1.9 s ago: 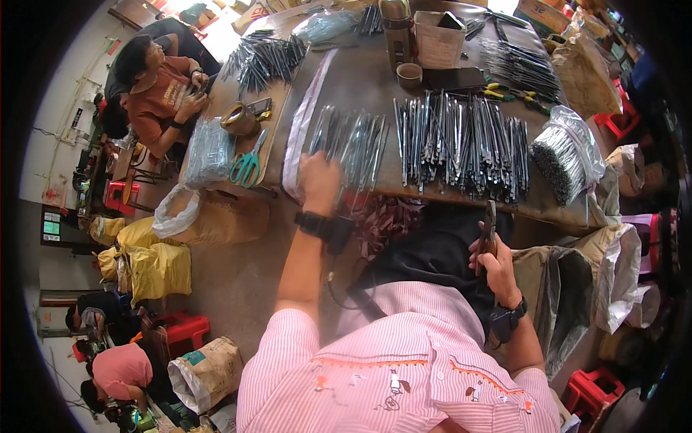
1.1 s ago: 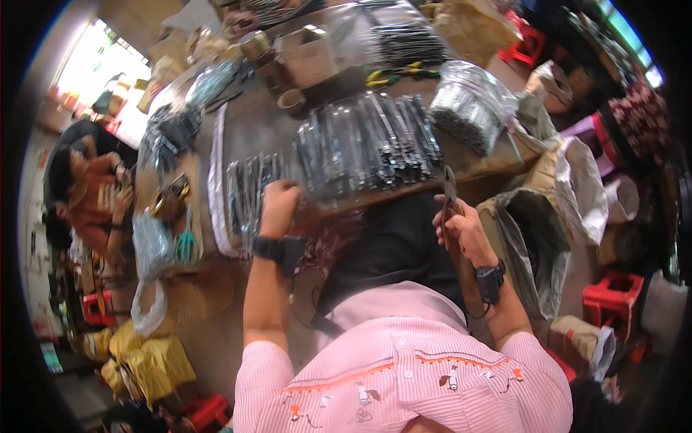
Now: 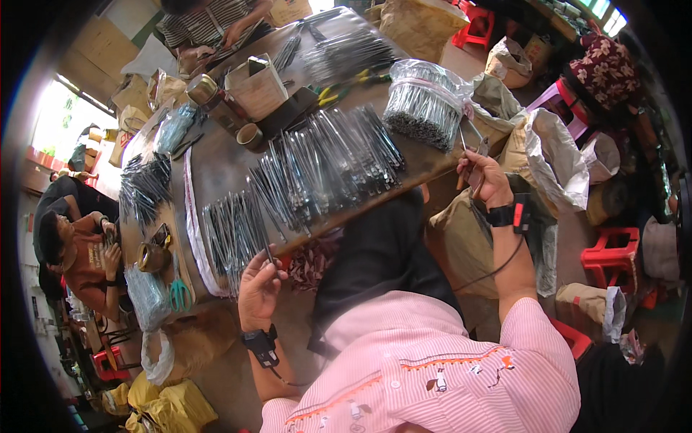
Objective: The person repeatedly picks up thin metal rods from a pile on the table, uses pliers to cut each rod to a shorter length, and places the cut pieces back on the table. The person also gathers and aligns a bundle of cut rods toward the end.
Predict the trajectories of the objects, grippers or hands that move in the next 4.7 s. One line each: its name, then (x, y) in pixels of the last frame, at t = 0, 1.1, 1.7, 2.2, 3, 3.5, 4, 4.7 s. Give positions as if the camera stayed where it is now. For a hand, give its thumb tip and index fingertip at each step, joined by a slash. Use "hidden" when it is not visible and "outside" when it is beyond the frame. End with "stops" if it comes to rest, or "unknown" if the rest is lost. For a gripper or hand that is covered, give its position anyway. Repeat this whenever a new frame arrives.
brown-handled pliers: (477, 162) (389, 218) (388, 215) (382, 220) (388, 211) (384, 214) (384, 214) (403, 228)
dark metal rod: (263, 236) (318, 229) (329, 233) (349, 238) (325, 241) (328, 239) (331, 237) (370, 244)
thin silver rod: (465, 149) (380, 214) (363, 236) (365, 232) (366, 235) (365, 235) (367, 234) (362, 223)
left hand: (270, 264)/(270, 245) (347, 256)/(340, 247) (352, 270)/(352, 251) (353, 255)/(357, 250) (358, 252)/(361, 238) stops
right hand: (468, 150)/(464, 150) (366, 226)/(368, 222) (370, 215)/(367, 206) (364, 226)/(364, 221) (375, 206)/(373, 200) (372, 206)/(370, 202) (371, 208)/(369, 206) (407, 205)/(396, 219)

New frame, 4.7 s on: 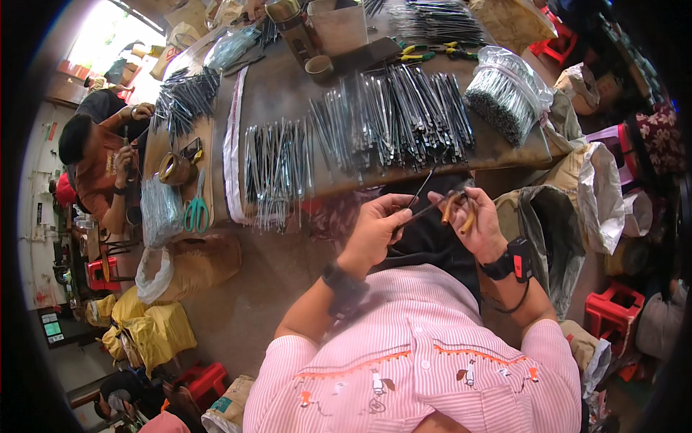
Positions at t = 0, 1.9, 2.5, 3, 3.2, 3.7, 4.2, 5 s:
brown-handled pliers: (458, 206) (494, 169) (543, 142) (540, 138) (550, 132) hidden hidden hidden
left hand: (410, 210)/(415, 199) (267, 180)/(265, 175) (254, 192)/(247, 190) (243, 199)/(242, 198) (241, 204)/(240, 203) (259, 190)/(257, 195) (271, 178)/(261, 189) (280, 181)/(255, 173)
right hand: (469, 184)/(455, 194) (490, 190)/(485, 181) (532, 149)/(545, 151) (529, 145)/(540, 146) (548, 129)/(553, 122) (372, 177)/(352, 165) (327, 174)/(297, 164) (314, 158)/(274, 157)

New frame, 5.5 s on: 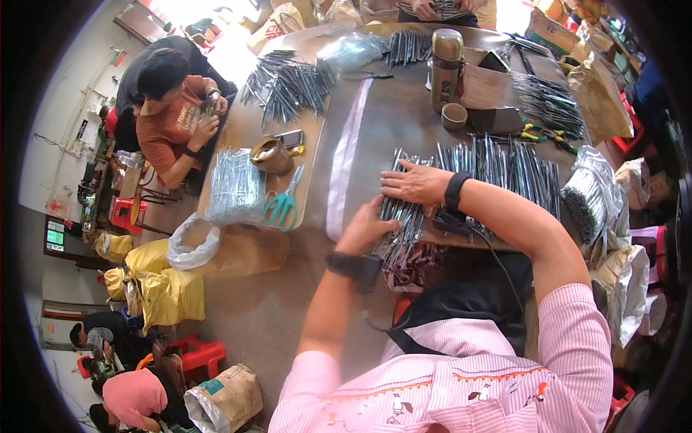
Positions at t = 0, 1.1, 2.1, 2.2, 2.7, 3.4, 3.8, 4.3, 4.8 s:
bundle of metal rods: (403, 206) (384, 239) (374, 239) (372, 239) (380, 202) (431, 160) (432, 160) (413, 166) (415, 171)
left hand: (399, 225)/(387, 199) (421, 261)/(416, 248) (395, 239)/(401, 240) (397, 238)/(399, 236) (402, 212)/(390, 196) (446, 211)/(407, 147) (444, 198)/(409, 159) (431, 203)/(410, 173) (430, 201)/(405, 173)
right hand: (426, 210)/(385, 191) (413, 234)/(393, 216) (406, 243)/(393, 217) (406, 241)/(391, 218) (399, 220)/(387, 187) (416, 191)/(416, 151) (413, 187)/(414, 158) (404, 193)/(405, 144) (404, 198)/(404, 155)

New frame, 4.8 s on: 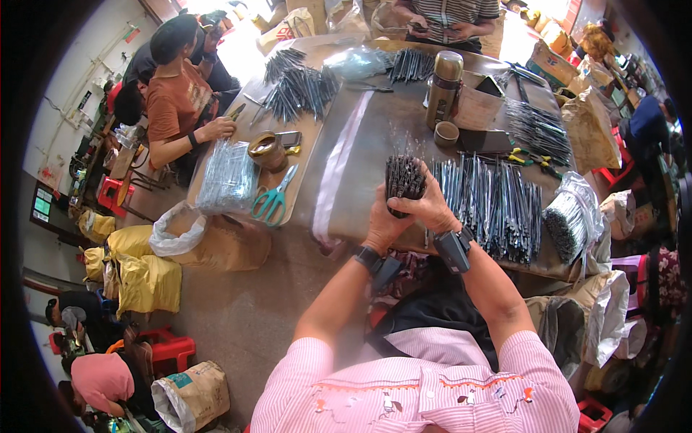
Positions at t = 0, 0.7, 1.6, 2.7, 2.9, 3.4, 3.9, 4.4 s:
bundle of metal rods: (404, 180) (407, 188) (401, 195) (409, 180) (408, 181) (429, 244) (420, 261) (418, 265)
left hand: (415, 211)/(395, 182) (410, 205)/(403, 193) (400, 205)/(401, 200) (417, 210)/(404, 195) (427, 228)/(422, 211) (435, 269)/(443, 267) (418, 302)/(429, 288) (421, 304)/(430, 287)
right hand: (392, 202)/(396, 163) (391, 214)/(405, 161) (392, 218)/(405, 173) (396, 209)/(403, 177) (418, 214)/(430, 178) (439, 308)/(448, 308) (437, 319)/(443, 317) (421, 341)/(426, 340)

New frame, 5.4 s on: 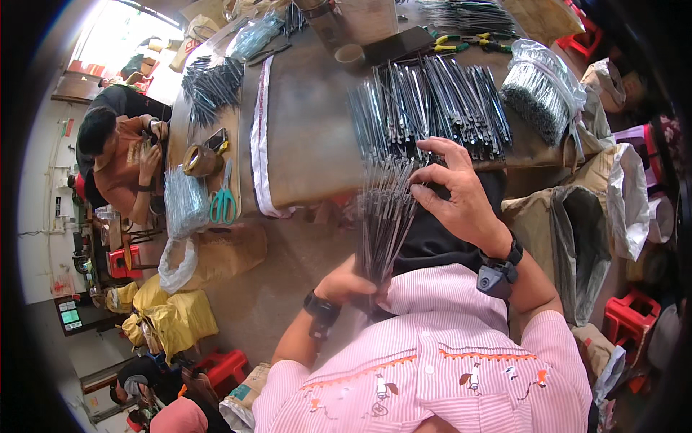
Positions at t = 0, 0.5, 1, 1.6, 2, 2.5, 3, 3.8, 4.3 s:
bundle of metal rods: (385, 229) (389, 233) (393, 232) (398, 233) (392, 226) (383, 223) stops
left hand: (372, 290)/(391, 267) (380, 294)/(396, 270) (383, 294)/(392, 273) (386, 295)/(391, 277) (377, 277)/(367, 249) (357, 269)/(345, 240) (354, 258)/(340, 234) (352, 252)/(340, 228) (339, 254)/(328, 225)
right hand: (418, 192)/(415, 182) (422, 196)/(422, 187) (446, 167)/(449, 161) (455, 170)/(459, 165) (454, 194)/(454, 185) (433, 216)/(431, 204) (460, 193)/(462, 184) (452, 216)/(453, 212) (482, 189)/(473, 180)

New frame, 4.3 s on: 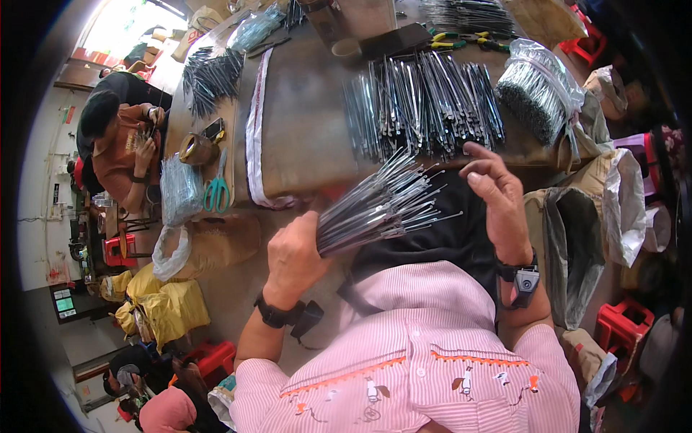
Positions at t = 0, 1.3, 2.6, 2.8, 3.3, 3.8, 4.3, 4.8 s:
bundle of metal rods: (371, 209) (360, 219) (373, 227) (374, 226) (373, 222) (374, 223) (377, 226) (377, 236)
left hand: (326, 243)/(315, 214) (303, 236)/(299, 213) (308, 237)/(308, 214) stops
right hand: (469, 182)/(461, 173) (431, 211)/(436, 203) (433, 203)/(427, 198) (432, 205)/(426, 200) (439, 200)/(433, 189) (451, 192)/(451, 189) (441, 201)/(445, 189) (470, 183)/(460, 183)

